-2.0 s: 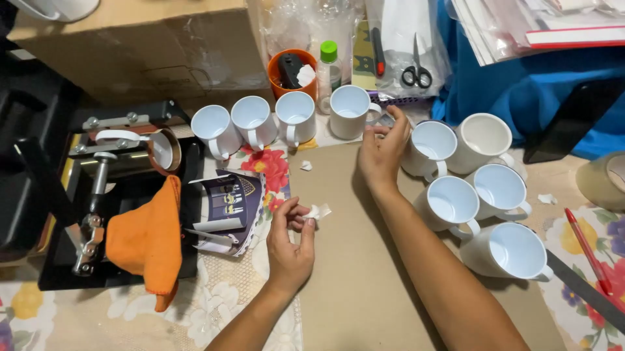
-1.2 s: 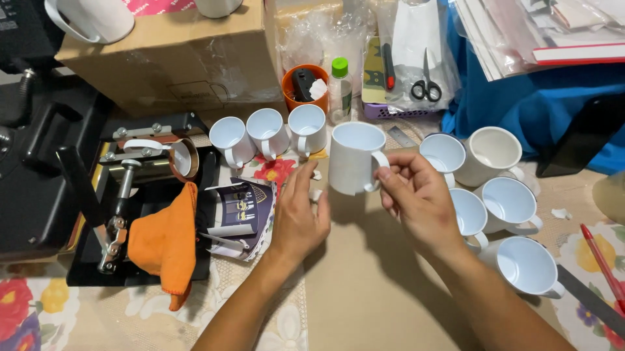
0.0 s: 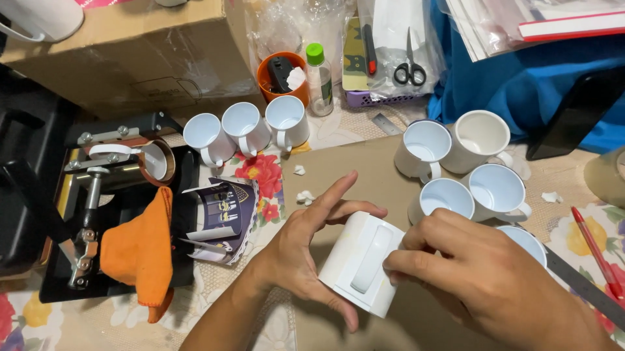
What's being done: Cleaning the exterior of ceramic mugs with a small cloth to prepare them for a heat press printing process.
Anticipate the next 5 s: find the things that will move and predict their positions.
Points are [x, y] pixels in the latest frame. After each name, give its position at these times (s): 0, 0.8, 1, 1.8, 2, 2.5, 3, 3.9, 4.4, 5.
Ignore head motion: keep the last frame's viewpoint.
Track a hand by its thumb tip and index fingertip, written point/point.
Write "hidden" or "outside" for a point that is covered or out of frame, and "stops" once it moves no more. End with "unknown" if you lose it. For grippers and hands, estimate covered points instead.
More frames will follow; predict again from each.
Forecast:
left hand: [346, 329]/[349, 173] [365, 317]/[356, 193] [368, 315]/[356, 199] [365, 318]/[347, 193] [364, 318]/[345, 194] [365, 313]/[343, 193] [367, 322]/[343, 196] [363, 323]/[339, 195] stops
right hand: [414, 264]/[391, 269] [408, 251]/[386, 252] [407, 249]/[384, 250] [420, 259]/[393, 256] [419, 254]/[391, 255] [411, 246]/[390, 252] [422, 253]/[390, 258] [420, 256]/[386, 259] [424, 261]/[394, 255] [386, 254]/[390, 249]

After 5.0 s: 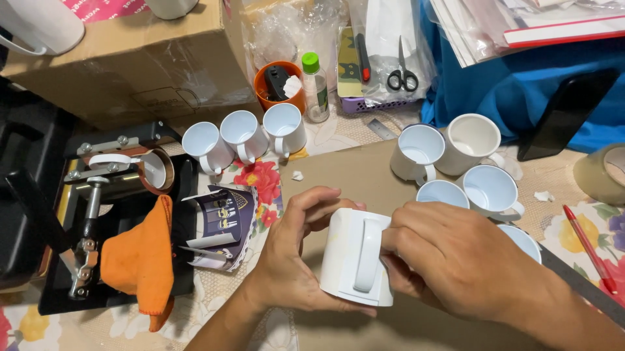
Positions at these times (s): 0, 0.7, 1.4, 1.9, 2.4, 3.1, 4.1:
white ceramic mug: [358, 257] [366, 257] [372, 266] stops
cartoon-printed transfer paper: [339, 253] [345, 253] [350, 258] stops
left hand: [364, 323]/[336, 194] [370, 319]/[344, 192] [370, 324]/[356, 199] [369, 330]/[356, 201] [369, 327]/[354, 198] [371, 326]/[357, 200] [370, 328]/[359, 201]
right hand: [383, 255]/[387, 250] [417, 260]/[397, 252] [416, 272]/[406, 263] [411, 273]/[403, 262] [420, 267]/[396, 253] [413, 266]/[414, 251] [403, 268]/[405, 257]

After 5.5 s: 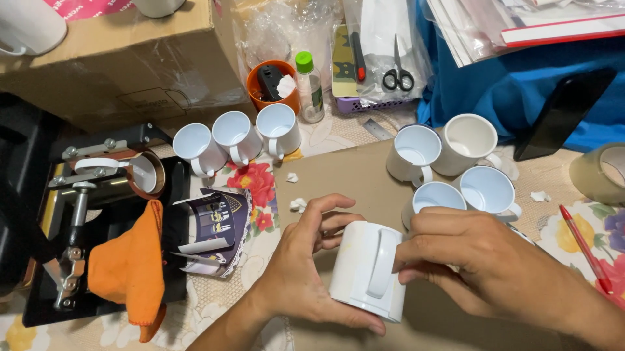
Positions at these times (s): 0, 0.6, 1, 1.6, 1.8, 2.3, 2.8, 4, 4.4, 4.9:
white ceramic mug: [369, 271] [373, 271] [375, 277] [371, 276] [371, 277] [372, 276] [373, 276] [369, 276] [373, 271] [381, 277]
cartoon-printed transfer paper: [349, 265] [352, 264] [354, 269] [350, 268] [350, 269] [352, 268] [352, 268] [428, 292] [425, 274] [360, 275]
small white tape strip: hidden hidden hidden hidden hidden hidden hidden [457, 291] [438, 285] hidden
left hand: [372, 332]/[352, 205] [371, 330]/[354, 206] [374, 334]/[359, 209] [369, 333]/[356, 206] [369, 334]/[356, 206] [370, 335]/[358, 206] [368, 334]/[357, 205] [362, 342]/[343, 201] [370, 339]/[344, 195] [381, 347]/[361, 214]
right hand: [405, 267]/[397, 272] [424, 257]/[398, 251] [411, 281]/[404, 267] [406, 276]/[398, 265] [403, 281]/[399, 265] [403, 281]/[402, 270] [410, 278]/[407, 272] [461, 297]/[468, 282] [488, 305]/[518, 268] [387, 319]/[422, 228]

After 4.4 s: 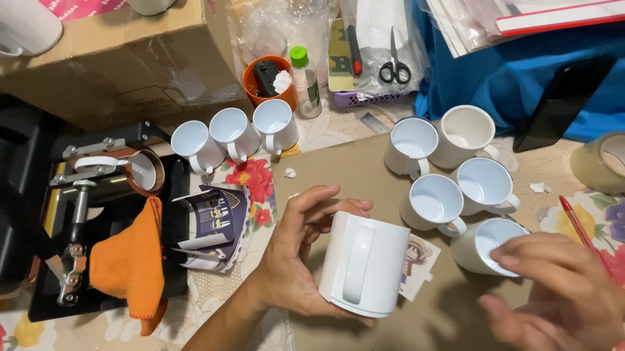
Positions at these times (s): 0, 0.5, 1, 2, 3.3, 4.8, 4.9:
white ceramic mug: [364, 264] [374, 270] [411, 253] [409, 229] [415, 206] [381, 228] [381, 228]
cartoon-printed transfer paper: [415, 266] [353, 268] [354, 262] [356, 246] [304, 231] [272, 220] [279, 225]
left hand: [361, 331]/[335, 189] [373, 340]/[352, 208] [379, 304]/[360, 213] [370, 251]/[353, 197] [323, 231]/[295, 189] [348, 282]/[340, 288] [347, 281]/[339, 290]
right hand: [482, 297]/[512, 260] [383, 312]/[415, 221] [422, 295]/[430, 243] [432, 243]/[413, 215] [418, 242]/[417, 205] [395, 260]/[372, 253] [406, 265]/[379, 264]

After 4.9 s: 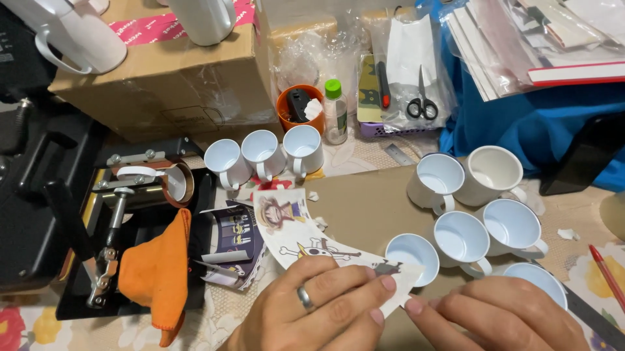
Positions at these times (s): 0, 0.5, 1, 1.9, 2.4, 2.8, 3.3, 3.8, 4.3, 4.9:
cartoon-printed transfer paper: [314, 248] [358, 290] [371, 314] [378, 318] [392, 316] [394, 307] [395, 307] [401, 315] [387, 294] [388, 297]
small white tape strip: hidden [400, 292] [399, 312] [400, 320] [411, 312] [414, 303] [405, 284] [424, 275] [507, 249] [562, 231]
left hand: [384, 311]/[373, 319] [390, 293]/[363, 265] [385, 299]/[367, 251] [383, 295]/[362, 250] [398, 314]/[377, 255] [399, 306]/[378, 256] [393, 295]/[380, 254] [394, 305]/[377, 251] [373, 284]/[351, 232] [377, 287]/[356, 233]
right hand: [437, 301]/[411, 297] [422, 291]/[400, 286] [402, 317]/[417, 308] [406, 326]/[410, 326] [416, 315]/[422, 306] [403, 313]/[426, 275] [407, 299]/[408, 286] [445, 286]/[443, 267] [622, 221]/outside [577, 247]/[569, 237]

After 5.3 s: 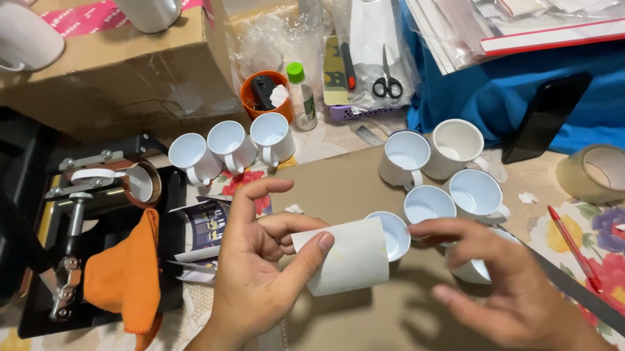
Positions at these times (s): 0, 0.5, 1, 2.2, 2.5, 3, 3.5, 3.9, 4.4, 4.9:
cartoon-printed transfer paper: [345, 256] [364, 212] [373, 221] [330, 238] [336, 242] [332, 249] [330, 247] [326, 252] [329, 251] [315, 241]
left hand: [326, 241]/[292, 193] [339, 255]/[319, 201] [348, 249]/[365, 239] [355, 273]/[355, 233] [360, 283]/[364, 237] [359, 291]/[329, 234] [359, 290]/[341, 237] [363, 292]/[339, 248] [364, 290]/[327, 247] [351, 257]/[328, 226]
right hand: [439, 289]/[450, 274] [397, 244]/[387, 230] [395, 234]/[394, 201] [385, 271]/[402, 288] [385, 272]/[400, 288] [383, 283]/[384, 276] [385, 278]/[385, 269] [387, 295]/[403, 259] [384, 278]/[388, 273] [368, 275]/[378, 272]

